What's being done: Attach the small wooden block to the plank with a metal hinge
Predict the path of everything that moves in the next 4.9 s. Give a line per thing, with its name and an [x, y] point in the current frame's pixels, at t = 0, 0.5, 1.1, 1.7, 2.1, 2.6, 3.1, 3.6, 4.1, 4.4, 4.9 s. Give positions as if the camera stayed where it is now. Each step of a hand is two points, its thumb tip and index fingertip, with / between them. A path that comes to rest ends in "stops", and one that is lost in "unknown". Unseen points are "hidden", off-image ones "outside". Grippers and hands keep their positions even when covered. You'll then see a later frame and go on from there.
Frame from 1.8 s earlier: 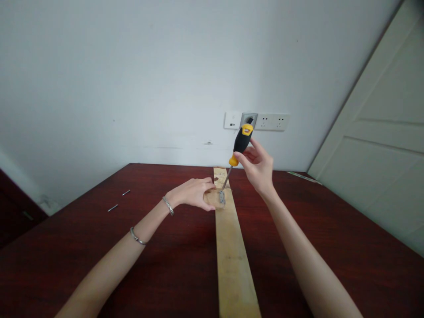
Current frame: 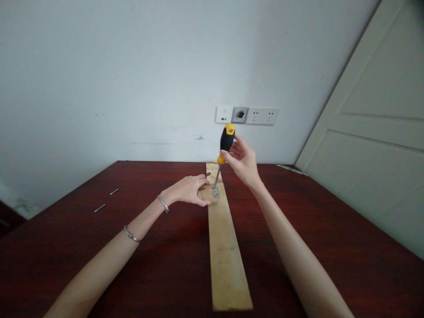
yellow and black screwdriver: [222, 157] [225, 158] [221, 163] [217, 165] [216, 167] [217, 167] [216, 166] [229, 167] [223, 196] stops
right hand: [222, 153]/[229, 131] [224, 153]/[239, 124] [218, 156]/[229, 129] [215, 157]/[218, 135] [213, 158]/[215, 137] [214, 159]/[217, 137] [214, 159]/[217, 135] [228, 156]/[234, 137] [218, 187]/[218, 175] [216, 188]/[218, 176] [215, 182]/[213, 185]

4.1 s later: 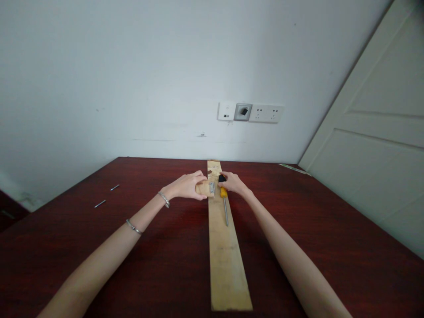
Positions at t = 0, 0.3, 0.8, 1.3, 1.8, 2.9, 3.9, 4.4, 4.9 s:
small wooden block: [205, 189] [205, 189] [205, 188] [207, 191] [207, 191] [208, 195] [208, 190] [209, 194] [209, 197]
metal hinge: [212, 188] [212, 188] [212, 188] [214, 190] [214, 191] [216, 194] [216, 190] [217, 193] [217, 196]
left hand: [205, 198]/[208, 184] [205, 199]/[208, 184] [206, 199]/[210, 183] [207, 201]/[210, 186] [206, 202]/[209, 186] [208, 204]/[211, 189] [209, 200]/[213, 186] [209, 203]/[212, 187] [210, 207]/[212, 191]
right hand: [219, 185]/[219, 173] [217, 186]/[219, 174] [216, 180]/[214, 182] [216, 186]/[215, 185] [216, 186]/[215, 188] [220, 189]/[219, 190] [219, 185]/[215, 187] [221, 178]/[219, 178] [224, 172]/[221, 170]

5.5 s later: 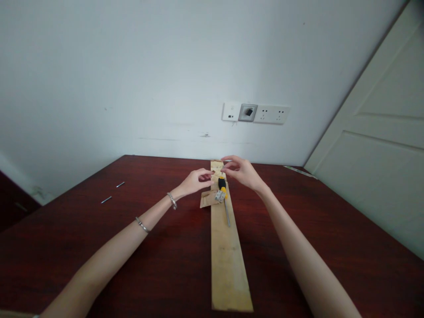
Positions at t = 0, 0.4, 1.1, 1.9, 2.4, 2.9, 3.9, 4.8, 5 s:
small wooden block: [209, 199] [209, 199] [209, 199] [209, 199] [209, 199] [209, 199] [211, 198] [202, 191] [201, 191]
metal hinge: [219, 196] [219, 196] [219, 196] [219, 196] [219, 196] [219, 196] [219, 197] [210, 191] [210, 190]
silver screw: [223, 168] [215, 172] [184, 164] [89, 195] [92, 196] [99, 194] stops
left hand: [214, 185]/[215, 177] [216, 176]/[218, 174] [188, 169]/[189, 170] [88, 197]/[87, 203] [88, 201]/[91, 205] [140, 170]/[141, 167] [211, 210]/[215, 192] [201, 201]/[204, 188] [201, 201]/[203, 188]
right hand: [223, 171]/[221, 162] [216, 173]/[215, 159] [220, 166]/[221, 154] [220, 168]/[219, 158] [221, 168]/[220, 158] [227, 180]/[222, 173] [226, 186]/[222, 188] [225, 185]/[226, 183] [220, 190]/[224, 186]

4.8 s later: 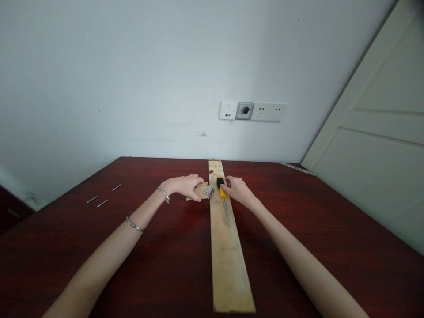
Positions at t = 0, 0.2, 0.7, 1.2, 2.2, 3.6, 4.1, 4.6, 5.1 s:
yellow and black screwdriver: [223, 195] [222, 194] [228, 182] [233, 150] [216, 163] [216, 167] [210, 165] [209, 164] [205, 166]
right hand: [224, 184]/[225, 183] [219, 190]/[223, 186] [225, 175]/[224, 173] [233, 150]/[234, 142] [218, 163]/[217, 154] [209, 159]/[213, 153] [213, 162]/[214, 135] [212, 157]/[211, 140] [207, 162]/[202, 143]

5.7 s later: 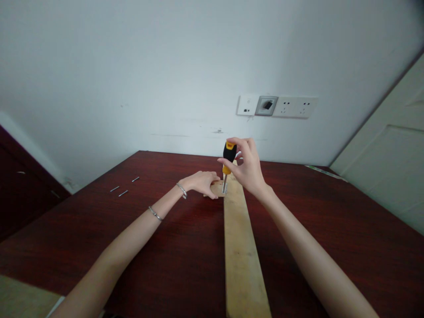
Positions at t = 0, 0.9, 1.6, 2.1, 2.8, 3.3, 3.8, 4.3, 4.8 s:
yellow and black screwdriver: [227, 166] [229, 163] [240, 189] [234, 195] stops
small wooden block: [217, 188] [217, 188] [212, 183] [212, 183] [213, 180] [210, 180] [147, 191] [109, 217] [108, 221]
metal hinge: [224, 189] [223, 188] [220, 183] [220, 183] [222, 182] [223, 178] [194, 171] [163, 187] [161, 191]
silver screw: hidden hidden hidden hidden hidden hidden [190, 174] [159, 191] [157, 195]
left hand: [217, 199]/[218, 187] [216, 198]/[217, 186] [212, 193]/[214, 180] [211, 192]/[214, 179] [212, 190]/[218, 174] [207, 190]/[212, 175] [148, 202]/[151, 188] [113, 227]/[120, 208] [119, 223]/[122, 205]
right hand: [224, 159]/[226, 141] [229, 158]/[233, 133] [235, 178]/[237, 169] [227, 185]/[234, 178] [222, 176]/[224, 181] [221, 171]/[224, 180] [191, 163]/[195, 172] [159, 178]/[165, 186] [157, 183]/[162, 190]

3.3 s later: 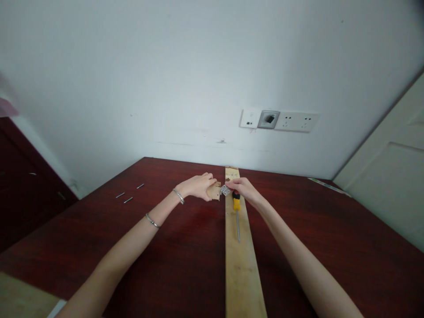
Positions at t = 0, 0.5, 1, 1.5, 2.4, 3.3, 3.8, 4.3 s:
small wooden block: [213, 192] [153, 199] [118, 223] [116, 227] [112, 226] stops
metal hinge: [225, 190] [199, 182] [169, 196] [168, 200] [169, 212] [164, 200] [152, 204] [147, 204]
silver screw: hidden [194, 185] [164, 201] [162, 205] [161, 217] [155, 202] hidden hidden
left hand: [210, 200]/[215, 186] [153, 210]/[156, 197] [119, 234]/[126, 215] [125, 231]/[127, 212] [163, 221]/[159, 210] [157, 206]/[158, 203] [136, 179]/[138, 180] [128, 188]/[128, 189]
right hand: [224, 182]/[227, 191] [196, 175]/[199, 183] [165, 189]/[170, 195] [163, 193]/[167, 200] [163, 204]/[169, 211] [157, 193]/[163, 199] [148, 197]/[152, 201] [143, 199]/[147, 200]

